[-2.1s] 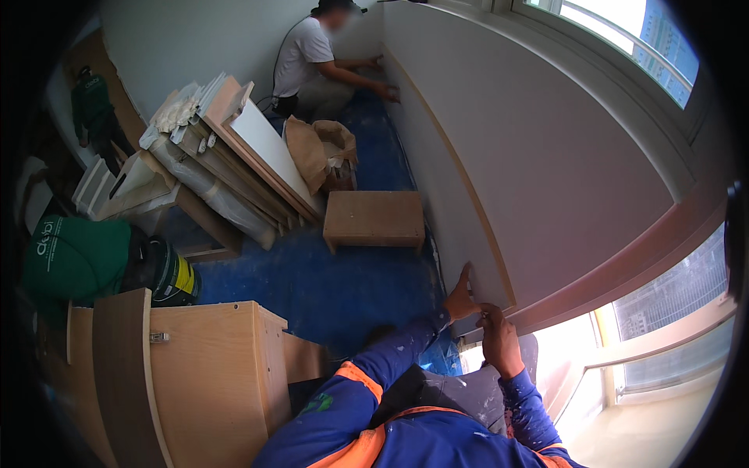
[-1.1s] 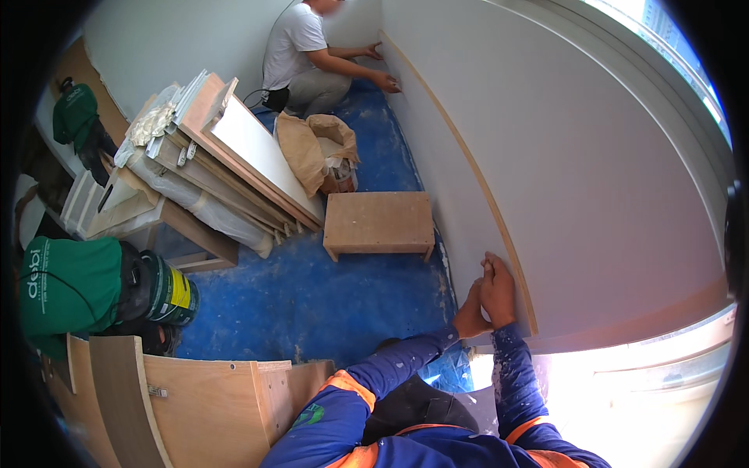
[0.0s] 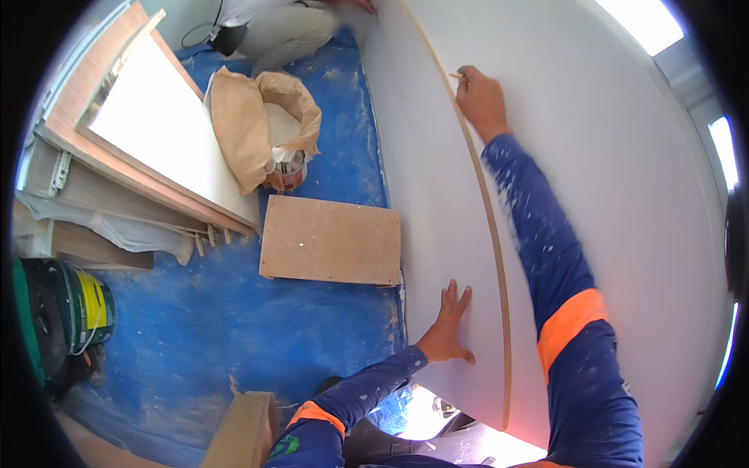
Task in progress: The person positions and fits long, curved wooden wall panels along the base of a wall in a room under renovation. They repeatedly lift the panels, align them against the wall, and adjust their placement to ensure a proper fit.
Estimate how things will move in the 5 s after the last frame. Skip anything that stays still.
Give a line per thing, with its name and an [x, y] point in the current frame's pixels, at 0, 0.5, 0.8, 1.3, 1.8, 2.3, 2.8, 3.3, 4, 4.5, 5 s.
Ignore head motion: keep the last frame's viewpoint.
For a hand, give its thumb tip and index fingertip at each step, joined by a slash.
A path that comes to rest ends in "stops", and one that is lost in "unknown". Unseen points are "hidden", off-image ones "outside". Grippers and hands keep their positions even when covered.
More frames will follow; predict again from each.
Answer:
long white wooden panel: [431, 152] [437, 147] [443, 161] [440, 177] [454, 257] [462, 242] [463, 256] [458, 268] [454, 257] [464, 319] [460, 335]
short yellow pencil: [456, 76] [439, 61] [440, 64] hidden hidden hidden hidden hidden hidden hidden [497, 430]
left hand: [469, 358]/[463, 285] [470, 357]/[469, 286] [471, 358]/[469, 285] [471, 354]/[464, 279] [471, 346]/[462, 267] [469, 338]/[456, 261] [466, 334]/[455, 259] [463, 335]/[450, 264] [461, 301]/[421, 280] [470, 344]/[440, 304] [464, 341]/[430, 309]
right hand: [458, 79]/[456, 77] [445, 56]/[445, 57] [441, 55]/[444, 57] [450, 88]/[454, 87] [476, 224]/[480, 224] [505, 393]/[507, 396] [500, 462]/[499, 460] [462, 411]/[454, 402] [461, 417]/[456, 408] [464, 435]/[458, 425] [494, 445]/[501, 435]

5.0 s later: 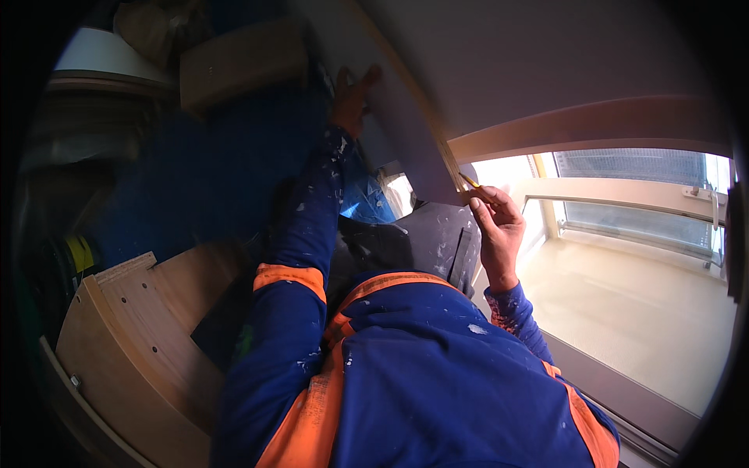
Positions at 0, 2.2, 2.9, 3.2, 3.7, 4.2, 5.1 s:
long white wooden panel: [357, 53] [370, 62] [374, 66] [372, 65] [375, 66] [378, 54] [385, 49]
short yellow pencil: [469, 180] hidden hidden hidden hidden [460, 150] [482, 181]
left hand: [377, 70]/[347, 70] [428, 114]/[379, 89] [430, 110]/[377, 82] [431, 110]/[380, 83] [433, 113]/[381, 83] [434, 113]/[383, 80] [443, 114]/[386, 79]
right hand: [474, 206]/[479, 190] [466, 222]/[479, 231] [466, 221]/[481, 231] [466, 223]/[480, 230] [467, 224]/[482, 230] [479, 164]/[469, 153] [459, 123]/[454, 122]

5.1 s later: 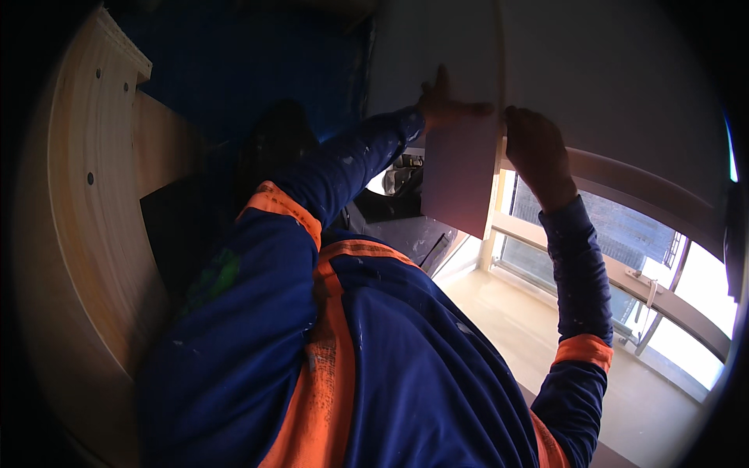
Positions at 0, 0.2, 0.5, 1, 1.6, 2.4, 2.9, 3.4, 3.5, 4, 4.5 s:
long white wooden panel: [462, 41] [463, 38] [464, 40] [463, 2] outside outside outside hidden hidden hidden hidden
short yellow pencil: [519, 172] [518, 178] [516, 188] hidden hidden hidden hidden hidden hidden hidden hidden
left hand: [488, 113]/[437, 65] [490, 113]/[439, 68] [483, 111]/[449, 66] [459, 84]/[425, 57] [404, 70]/[422, 94] outside unknown
right hand: [514, 122]/[511, 120] [508, 162]/[509, 165] [528, 196]/[520, 193] [459, 212]/[466, 227] [441, 236]/[445, 240] [475, 208]/[476, 209] [505, 141]/[502, 142] [662, 186]/[653, 196] [693, 206]/[680, 214] unknown

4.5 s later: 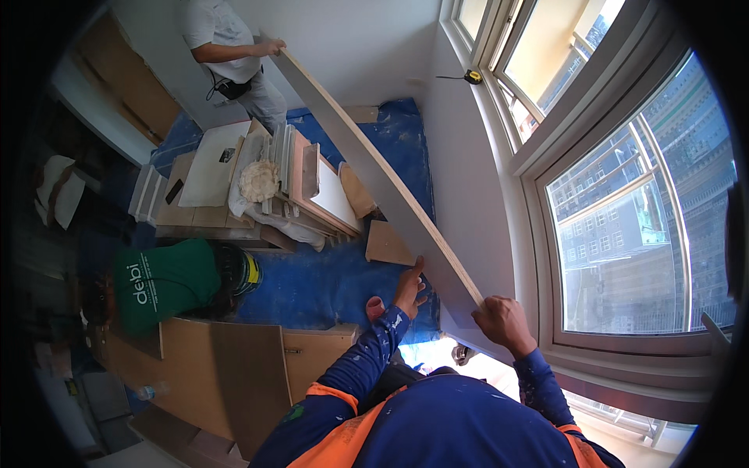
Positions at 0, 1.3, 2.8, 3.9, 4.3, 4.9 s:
long white wooden panel: [377, 181] [362, 74] [343, 38] [320, 66] [322, 79] [361, 79]
left hand: [420, 256]/[426, 264] [371, 100]/[398, 108] [350, 55]/[363, 60] [347, 77]/[357, 80] [358, 89]/[364, 91] [360, 84]/[361, 88]
right hand: [477, 315]/[489, 315] [451, 112]/[457, 113] [403, 49]/[405, 50] [390, 65]/[391, 66] [398, 80]/[397, 80] [408, 87]/[409, 87]

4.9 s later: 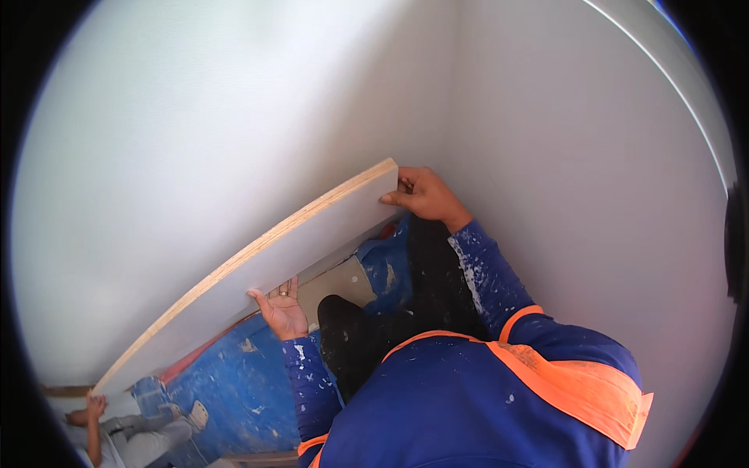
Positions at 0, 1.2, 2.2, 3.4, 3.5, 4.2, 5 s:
long white wooden panel: [240, 287] [244, 291] [237, 290] [222, 293] [221, 299] [211, 299] [200, 305]
left hand: [248, 290]/[258, 268] [282, 250]/[302, 219] [273, 246]/[310, 218] [275, 240]/[296, 229] [245, 266]/[268, 248] [241, 268]/[271, 246] [216, 313]/[221, 275]
right hand: [384, 199]/[381, 184] [404, 149]/[446, 119] [400, 149]/[416, 161] [428, 134]/[419, 139] [426, 137]/[416, 140] [437, 168]/[429, 128] [439, 141]/[440, 114]

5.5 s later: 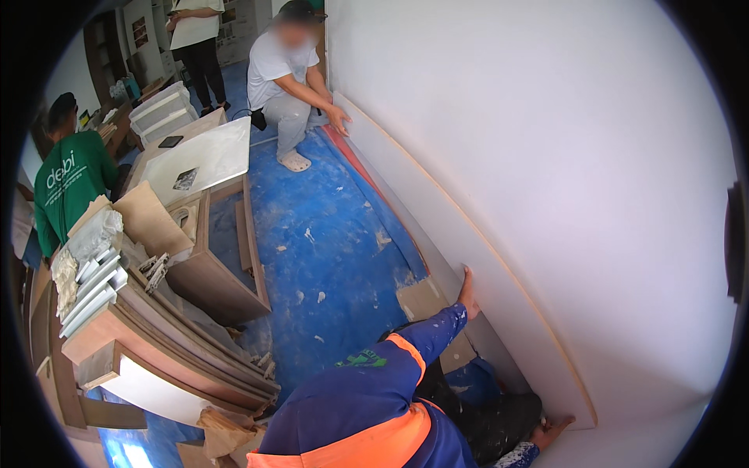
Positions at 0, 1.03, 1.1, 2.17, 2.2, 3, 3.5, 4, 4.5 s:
long white wooden panel: [459, 240] [413, 263] [408, 259] [509, 370] [504, 369] [408, 267] [383, 236] [367, 217] [371, 221]
yellow and black tape measure: hidden hidden hidden hidden hidden [579, 382] [407, 170] [367, 112] [353, 104]
left hand: [466, 266]/[487, 271] [419, 288]/[440, 289] [425, 290]/[447, 293] [467, 351]/[480, 338] [465, 348]/[483, 335] [483, 373]/[487, 371] [486, 376]/[491, 372] [508, 368]/[520, 361] [485, 382]/[491, 379]
right hand: [567, 418]/[568, 414] [542, 429]/[547, 418] [543, 427]/[547, 417] unknown

